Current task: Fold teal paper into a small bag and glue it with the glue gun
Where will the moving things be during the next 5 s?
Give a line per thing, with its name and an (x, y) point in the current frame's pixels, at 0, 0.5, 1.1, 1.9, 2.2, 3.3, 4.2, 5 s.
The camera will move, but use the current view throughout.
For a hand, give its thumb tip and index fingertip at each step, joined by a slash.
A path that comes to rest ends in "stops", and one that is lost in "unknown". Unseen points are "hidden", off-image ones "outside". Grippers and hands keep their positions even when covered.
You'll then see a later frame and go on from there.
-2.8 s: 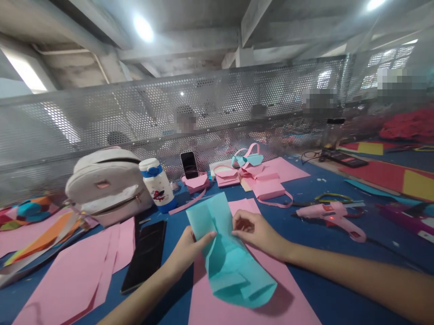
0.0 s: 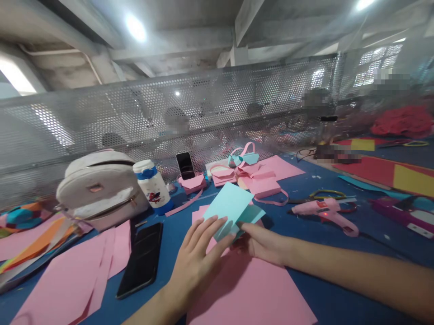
teal folded paper: (231, 212) (234, 210) (224, 212) (225, 218) (232, 222) (229, 231) (231, 233) (232, 224)
left hand: (222, 248)/(235, 236) (223, 242)/(192, 204) (214, 229)/(191, 203) (218, 235)/(201, 203) (219, 242)/(203, 203) (225, 263)/(229, 222) (229, 273)/(229, 221) (226, 259)/(231, 222)
right hand: (228, 223)/(227, 234) (226, 224)/(233, 235) (228, 215)/(226, 242) (229, 239)/(224, 233) (235, 248)/(226, 251) (235, 268)/(232, 258) (240, 285)/(229, 263) (236, 247)/(229, 256)

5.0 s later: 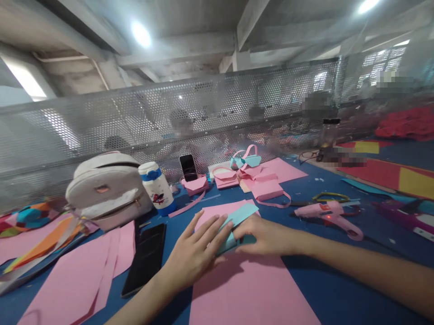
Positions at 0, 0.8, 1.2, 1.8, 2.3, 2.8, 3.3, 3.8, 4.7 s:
teal folded paper: (235, 226) (226, 216) (224, 228) (226, 236) (221, 239) (226, 234) (230, 245) (234, 256) (233, 242)
left hand: (229, 259)/(234, 223) (221, 243)/(219, 211) (220, 243)/(220, 213) (222, 276)/(229, 225) (223, 282)/(222, 214) (209, 244)/(221, 215) (220, 244)/(213, 210) (240, 280)/(209, 212) (228, 256)/(224, 220)
right hand: (238, 249)/(232, 257) (232, 227)/(232, 232) (231, 230)/(231, 233) (232, 242)/(233, 246) (233, 240)/(236, 241) (238, 224)/(227, 227) (237, 227)/(220, 223) (233, 234)/(217, 229) (230, 232)/(227, 236)

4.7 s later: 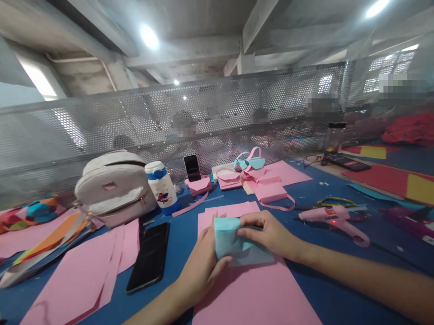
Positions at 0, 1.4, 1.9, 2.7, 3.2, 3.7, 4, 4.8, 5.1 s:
teal folded paper: (237, 242) (233, 231) (243, 232) (239, 232) (234, 228) stops
pink glue gun: (333, 218) (333, 218) (333, 218) (281, 225) (262, 227) (259, 223) (258, 222) (262, 222) (266, 223)
left hand: (232, 256)/(229, 220) (220, 240)/(217, 217) (223, 243)/(221, 219) stops
right hand: (235, 232)/(232, 237) (247, 249)/(237, 236) unknown

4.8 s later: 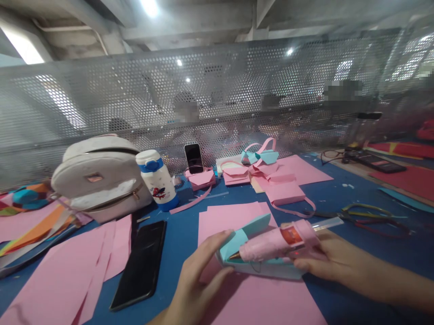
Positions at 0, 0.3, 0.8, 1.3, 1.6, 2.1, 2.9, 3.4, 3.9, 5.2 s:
teal folded paper: (245, 246) (246, 247) (248, 251) (250, 251) stops
pink glue gun: (285, 240) (288, 240) (295, 237) (303, 234) (306, 234) (307, 233) (307, 217) (302, 222) (303, 223) (351, 220)
right hand: (289, 263)/(264, 244) (292, 259)/(267, 239) (297, 255)/(275, 236) (304, 255)/(278, 235) (305, 255)/(280, 237) (306, 254)/(283, 236) (306, 230)/(307, 240) (303, 239)/(306, 247) (306, 241)/(305, 243) (362, 225)/(355, 227)

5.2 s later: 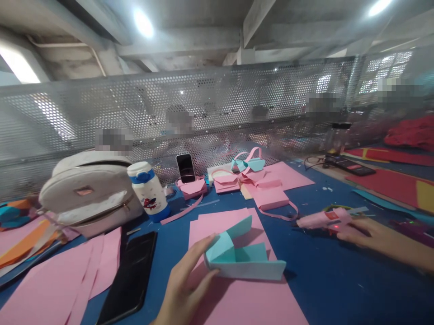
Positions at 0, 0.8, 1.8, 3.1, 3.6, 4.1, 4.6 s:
teal folded paper: (237, 254) (241, 254) (240, 255) (239, 264) stops
pink glue gun: (328, 221) (343, 234) stops
left hand: (215, 267)/(213, 238) (215, 266)/(213, 238) (221, 287)/(223, 262) (225, 298)/(224, 280) (224, 294)/(223, 281) stops
right hand: (338, 225)/(333, 227) (349, 306)/(325, 265) (255, 259)/(258, 258) (254, 266)/(257, 267) (254, 273)/(258, 273) stops

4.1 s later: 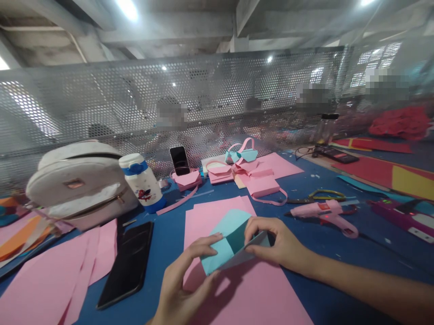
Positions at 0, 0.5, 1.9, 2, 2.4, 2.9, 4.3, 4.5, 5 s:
teal folded paper: (231, 242) (230, 242) (231, 241) (231, 241) (231, 241) (231, 241) (228, 233) (227, 234) (232, 227)
left hand: (215, 269)/(215, 257) (215, 267)/(215, 256) (209, 267)/(216, 255) (209, 268)/(215, 256) (209, 266)/(216, 254) (210, 266)/(216, 254) (214, 254)/(204, 215) (216, 257)/(203, 213) (212, 238)/(208, 213)
right hand: (243, 248)/(248, 249) (243, 249)/(248, 251) (244, 247)/(249, 248) (243, 247)/(248, 248) (244, 249)/(248, 249) (243, 248)/(247, 248) (252, 231)/(243, 243) (248, 239)/(242, 241) (256, 231)/(261, 201)

